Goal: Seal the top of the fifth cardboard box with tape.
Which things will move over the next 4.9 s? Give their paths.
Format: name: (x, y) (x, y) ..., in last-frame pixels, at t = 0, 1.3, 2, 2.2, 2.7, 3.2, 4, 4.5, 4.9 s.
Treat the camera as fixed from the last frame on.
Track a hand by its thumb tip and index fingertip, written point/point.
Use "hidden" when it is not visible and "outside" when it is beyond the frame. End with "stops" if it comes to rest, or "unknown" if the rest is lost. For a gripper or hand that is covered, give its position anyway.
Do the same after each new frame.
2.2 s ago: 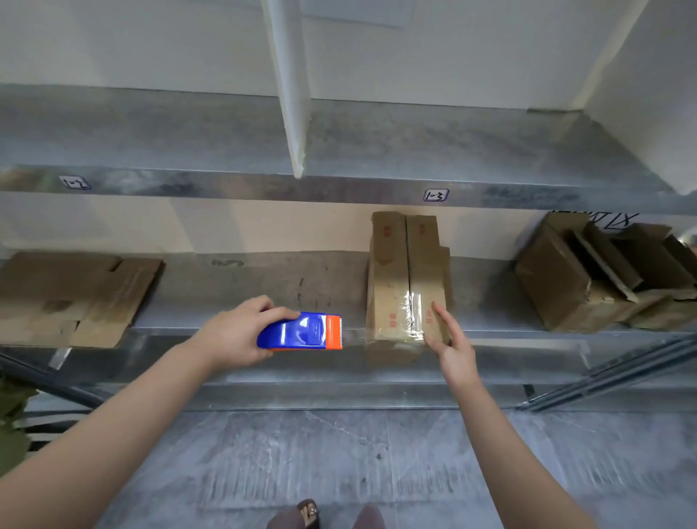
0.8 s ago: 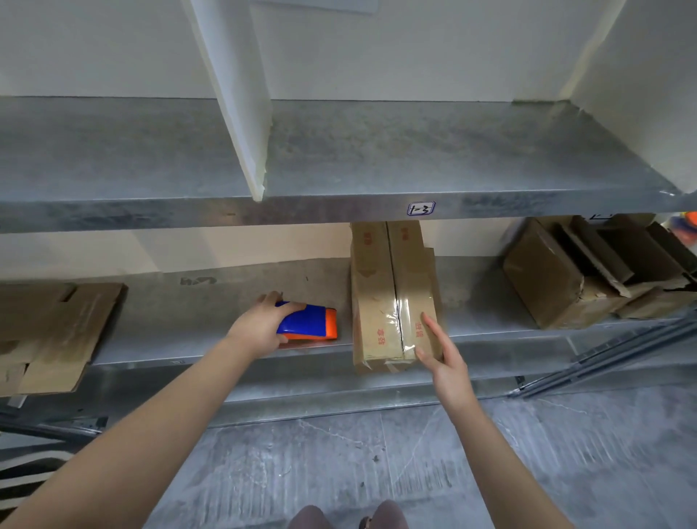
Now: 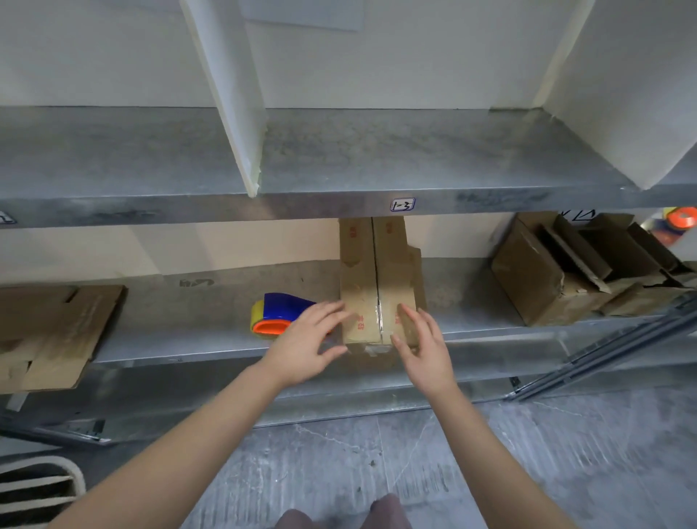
narrow cardboard box with red print: (378, 285) (394, 282) (395, 285) (397, 285) (414, 295) (423, 301) (439, 315) (436, 290) (437, 280)
left hand: (346, 344)/(350, 307) (379, 343)/(355, 305) (376, 347)/(387, 302) (387, 345)/(388, 303) (420, 370)/(395, 311) (380, 292)/(365, 242) (388, 332)/(368, 280) (391, 327)/(366, 272) (390, 290)/(389, 247)
right hand: (394, 334)/(401, 305) (410, 349)/(421, 310) (419, 349)/(418, 311) (415, 341)/(421, 309) (435, 347)/(453, 310) (460, 348)/(486, 327) (469, 371)/(500, 311) (482, 323)/(503, 276) (486, 302)/(509, 277)

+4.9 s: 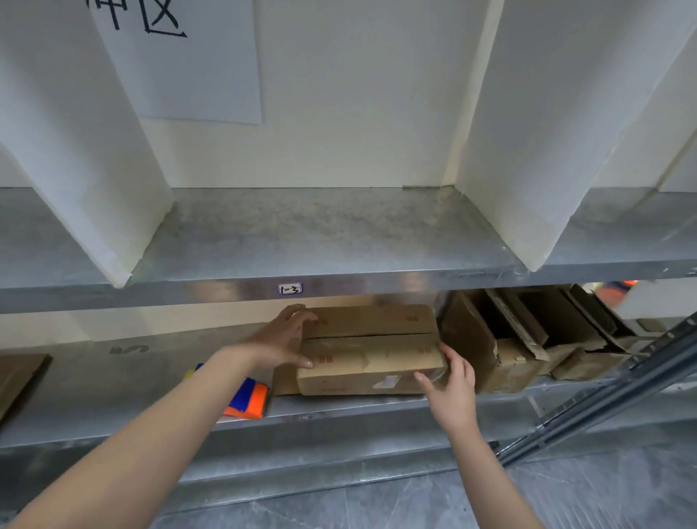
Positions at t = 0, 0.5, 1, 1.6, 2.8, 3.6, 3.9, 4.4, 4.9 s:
narrow cardboard box with red print: (367, 350) (384, 356) (390, 367) (338, 362) (347, 375) (371, 364) (360, 364) (356, 381) (358, 379)
left hand: (315, 363)/(319, 315) (337, 383)/(331, 321) (362, 417)/(343, 362) (319, 424)/(318, 379) (333, 426)/(327, 377) (355, 426)/(340, 369) (342, 418)/(332, 364) (336, 436)/(327, 382) (344, 454)/(339, 391)
right hand: (417, 375)/(441, 346) (422, 381)/(441, 376) (394, 405)/(431, 357) (338, 431)/(366, 367) (355, 436)/(372, 380) (378, 428)/(414, 371) (363, 425)/(399, 375) (360, 439)/(392, 389) (358, 458)/(386, 400)

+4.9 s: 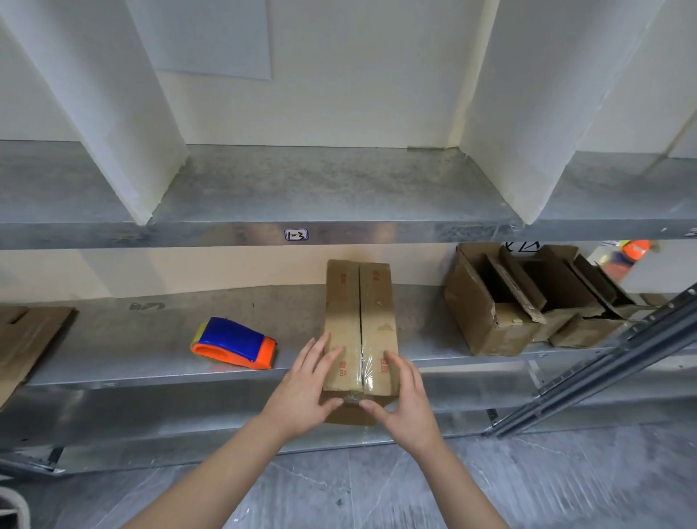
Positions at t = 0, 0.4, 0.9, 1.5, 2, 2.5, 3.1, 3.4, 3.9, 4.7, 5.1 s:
blue and orange tape dispenser: (233, 344) (233, 344) (226, 342) (237, 345) (234, 347) (231, 348) (213, 340) (206, 334) (226, 359) (298, 397) (261, 383)
left hand: (345, 397)/(342, 341) (337, 385)/(335, 341) (208, 368)/(217, 336) (219, 349)/(234, 322) (213, 350)/(227, 330) (214, 356)/(225, 330) (194, 348)/(205, 318) (175, 347)/(187, 314) (198, 380)/(209, 336) (271, 432)/(282, 380) (237, 416)/(250, 363)
right hand: (358, 400)/(386, 351) (367, 375)/(374, 340) (240, 355)/(245, 329) (272, 373)/(286, 348) (278, 358)/(283, 349) (278, 353)/(279, 337) (267, 345)/(268, 341) (256, 337)/(259, 335) (279, 369)/(276, 367) (378, 393)/(380, 404) (430, 388)/(433, 397)

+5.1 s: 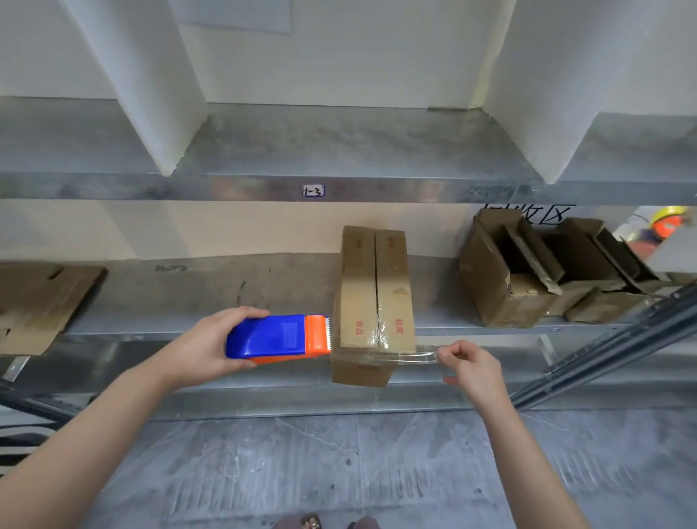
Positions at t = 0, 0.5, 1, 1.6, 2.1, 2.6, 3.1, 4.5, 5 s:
blue and orange tape dispenser: (278, 337) (292, 335) (293, 332) (273, 331) (286, 320) (293, 325) (278, 313) (270, 307) (270, 307)
narrow cardboard box with red print: (374, 301) (374, 301) (374, 301) (371, 280) stops
left hand: (255, 364)/(267, 317) (278, 361)/(284, 322) (280, 355)/(286, 310) (253, 358)/(264, 309) (277, 329)/(291, 289) (288, 336)/(292, 295) (266, 317)/(279, 289) (347, 335)/(344, 294) (336, 336)/(335, 284)
right hand: (440, 350)/(442, 359) (412, 344)/(410, 345) (400, 341)/(411, 317) (377, 340)/(394, 298) (376, 334)/(390, 291) (377, 333)/(391, 291) (378, 332)/(392, 291) (384, 337)/(397, 308) (389, 342)/(398, 310)

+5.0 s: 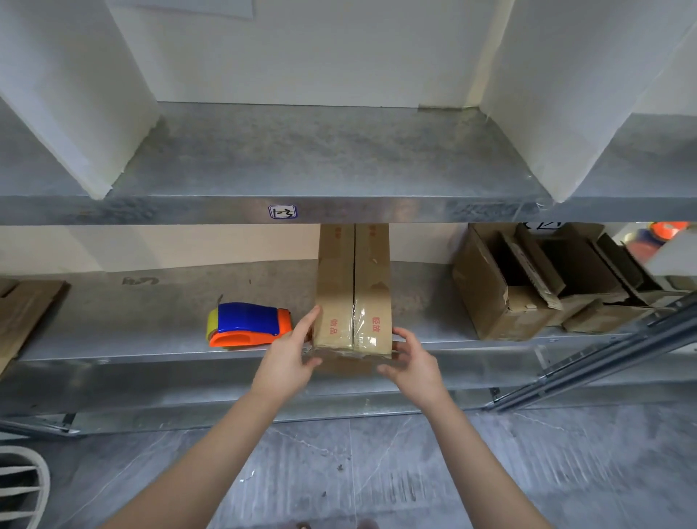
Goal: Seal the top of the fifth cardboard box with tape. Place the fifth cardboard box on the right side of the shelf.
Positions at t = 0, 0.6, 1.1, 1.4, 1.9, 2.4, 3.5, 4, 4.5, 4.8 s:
narrow cardboard box with red print: (354, 292) (343, 295) (352, 296) (353, 298) (354, 340) (376, 341) (421, 335) (378, 307) (375, 297) (402, 309)
left hand: (319, 361)/(317, 304) (316, 357)/(309, 299) (335, 350)/(313, 300) (340, 331)/(318, 285) (339, 371)/(320, 327) (347, 331)/(322, 291) (387, 434)/(359, 331) (355, 356)/(335, 305) (350, 369)/(337, 305) (322, 336)/(324, 291)
right hand: (377, 367)/(387, 330) (382, 356)/(379, 325) (381, 354)/(383, 326) (362, 333)/(385, 297) (365, 371)/(392, 340) (423, 341)/(428, 321) (482, 441)/(504, 343) (395, 372)/(426, 317) (369, 359)/(407, 314) (400, 369)/(437, 323)

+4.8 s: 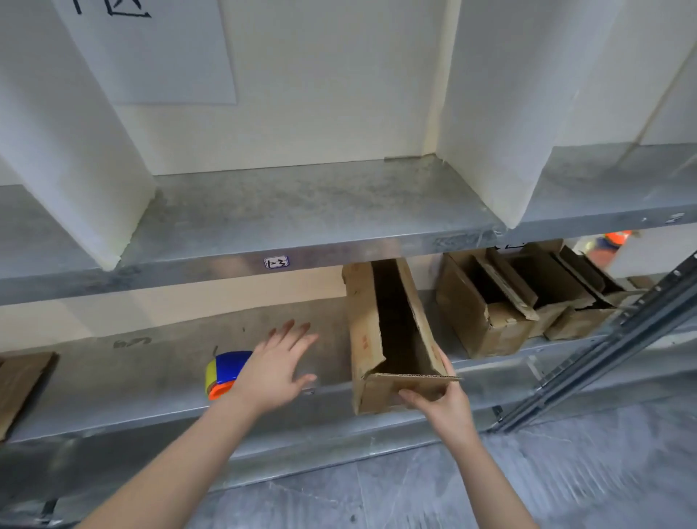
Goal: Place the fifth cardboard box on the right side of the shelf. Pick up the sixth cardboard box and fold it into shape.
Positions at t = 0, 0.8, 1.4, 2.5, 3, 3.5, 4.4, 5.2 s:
narrow cardboard box with red print: (394, 337) (449, 324) (442, 319) stops
flattened cardboard box with barcode: (19, 387) (19, 387) (19, 387) (19, 387) (19, 387) (36, 415) (85, 393) (269, 354)
left hand: (321, 373)/(318, 329) (461, 373)/(427, 330) (450, 390)/(437, 349) outside outside outside outside (124, 393)/(100, 335)
right hand: (399, 396)/(427, 346) (483, 367)/(503, 332) (510, 395)/(529, 362) (39, 501)/(58, 441) outside outside/(7, 389) outside/(35, 369) (259, 384)/(294, 337)

